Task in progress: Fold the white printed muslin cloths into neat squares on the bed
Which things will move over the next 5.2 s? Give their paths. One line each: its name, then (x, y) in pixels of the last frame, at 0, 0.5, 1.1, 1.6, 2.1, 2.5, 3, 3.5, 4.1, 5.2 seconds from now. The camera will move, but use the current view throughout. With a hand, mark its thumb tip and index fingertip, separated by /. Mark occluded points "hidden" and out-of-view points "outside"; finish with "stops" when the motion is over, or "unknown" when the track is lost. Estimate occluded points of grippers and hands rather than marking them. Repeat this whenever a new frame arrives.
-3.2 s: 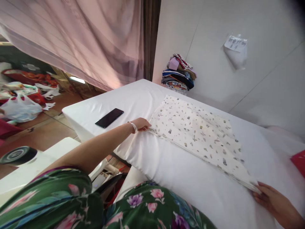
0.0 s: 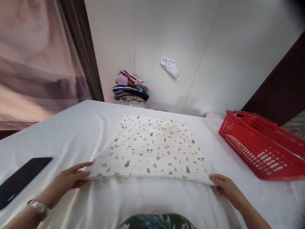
white printed muslin cloth: (153, 145) (152, 146) (152, 146) (152, 146) (152, 146) (152, 146) (152, 146) (152, 146) (146, 147) (146, 144)
left hand: (90, 168)/(93, 163) (106, 158)/(104, 151) (125, 143)/(126, 138) (134, 129)/(133, 126) (134, 123)/(130, 120) (131, 123)/(127, 120) (126, 136)/(122, 130) (110, 147)/(109, 143) (108, 151)/(111, 148) (104, 148)/(106, 155)
right hand: (212, 176)/(212, 176) (196, 165)/(193, 158) (177, 141)/(177, 135) (171, 129)/(172, 127) (176, 125)/(179, 123) (177, 127)/(179, 125) (174, 139)/(176, 134) (157, 147)/(158, 140) (117, 138)/(118, 139) (114, 136)/(116, 137)

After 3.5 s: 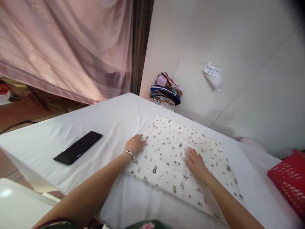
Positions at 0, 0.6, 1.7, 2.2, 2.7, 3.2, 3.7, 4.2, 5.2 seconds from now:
white printed muslin cloth: (182, 156) (177, 155) (178, 152) (178, 153) (177, 152) (177, 151) (177, 152) (176, 152) (183, 157)
left hand: (144, 141)/(143, 137) (143, 145)/(145, 142) (140, 141)/(139, 147) (140, 143)/(140, 148) (142, 144)/(141, 149) (141, 145)/(140, 150) (139, 143)/(139, 142) (138, 144)/(138, 144) (141, 143)/(140, 142)
right hand: (186, 158)/(187, 151) (151, 135)/(150, 136) (147, 132)/(148, 133) (155, 125)/(155, 126) (154, 118)/(157, 121) (157, 118)/(157, 119) (155, 120)/(155, 119) (148, 130)/(149, 124) (138, 185)/(138, 170)

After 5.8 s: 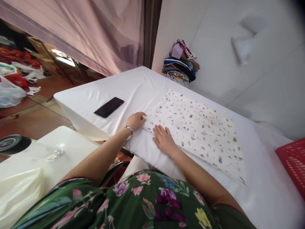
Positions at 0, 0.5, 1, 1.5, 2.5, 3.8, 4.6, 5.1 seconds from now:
white printed muslin cloth: (197, 128) (192, 124) stops
left hand: (145, 120)/(145, 116) (164, 133)/(165, 130) (177, 139)/(177, 140) (177, 138)/(176, 138) (188, 146)/(185, 147) (190, 146)/(188, 146) (190, 145)/(188, 145) (190, 143)/(188, 145)
right hand: (154, 139)/(152, 129) (190, 152)/(186, 146) (199, 151)/(195, 149) (199, 152)/(195, 148) (199, 150)/(195, 146) (205, 155)/(202, 150) (218, 165)/(216, 160) (211, 160)/(211, 158)

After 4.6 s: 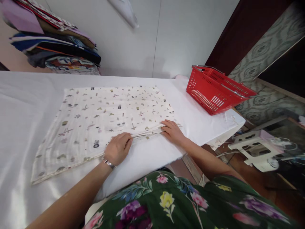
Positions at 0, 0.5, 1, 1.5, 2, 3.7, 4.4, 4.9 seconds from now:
left hand: (131, 139)/(132, 140) (130, 138)/(131, 140) (133, 142)/(134, 143) (133, 144)/(135, 143) (132, 144)/(134, 141) (88, 107)/(84, 103) (102, 93)/(96, 90) (95, 94)/(89, 90)
right hand: (163, 133)/(161, 130) (157, 133)/(157, 131) (176, 127)/(172, 127) (182, 128)/(179, 127) (186, 129)/(181, 127) (153, 101)/(156, 98) (132, 90)/(134, 88) (132, 92)/(133, 89)

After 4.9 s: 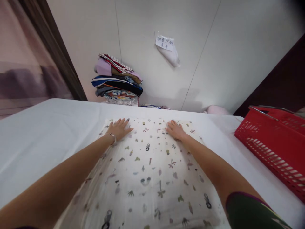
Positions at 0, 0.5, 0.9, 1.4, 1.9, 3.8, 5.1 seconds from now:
white printed muslin cloth: (152, 164) (152, 164) (152, 164) (152, 164) (152, 164) (158, 171) (151, 164)
left hand: (131, 129)/(127, 122) (115, 135)/(110, 127) (109, 163)/(108, 149) (92, 192)/(96, 171) outside/(102, 214) outside (96, 190)/(95, 168)
right hand: (167, 129)/(168, 124) (186, 135)/(188, 130) (205, 164)/(205, 154) (220, 183)/(217, 169) (228, 228)/(217, 203) (237, 205)/(222, 187) (205, 222)/(198, 203)

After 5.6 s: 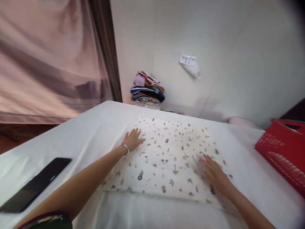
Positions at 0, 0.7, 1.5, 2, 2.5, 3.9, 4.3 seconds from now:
right hand: (204, 169)/(199, 159) (197, 141)/(199, 136) (164, 126)/(166, 121) (155, 125)/(158, 121) (146, 124)/(150, 120) (231, 175)/(231, 172) (239, 188)/(242, 193)

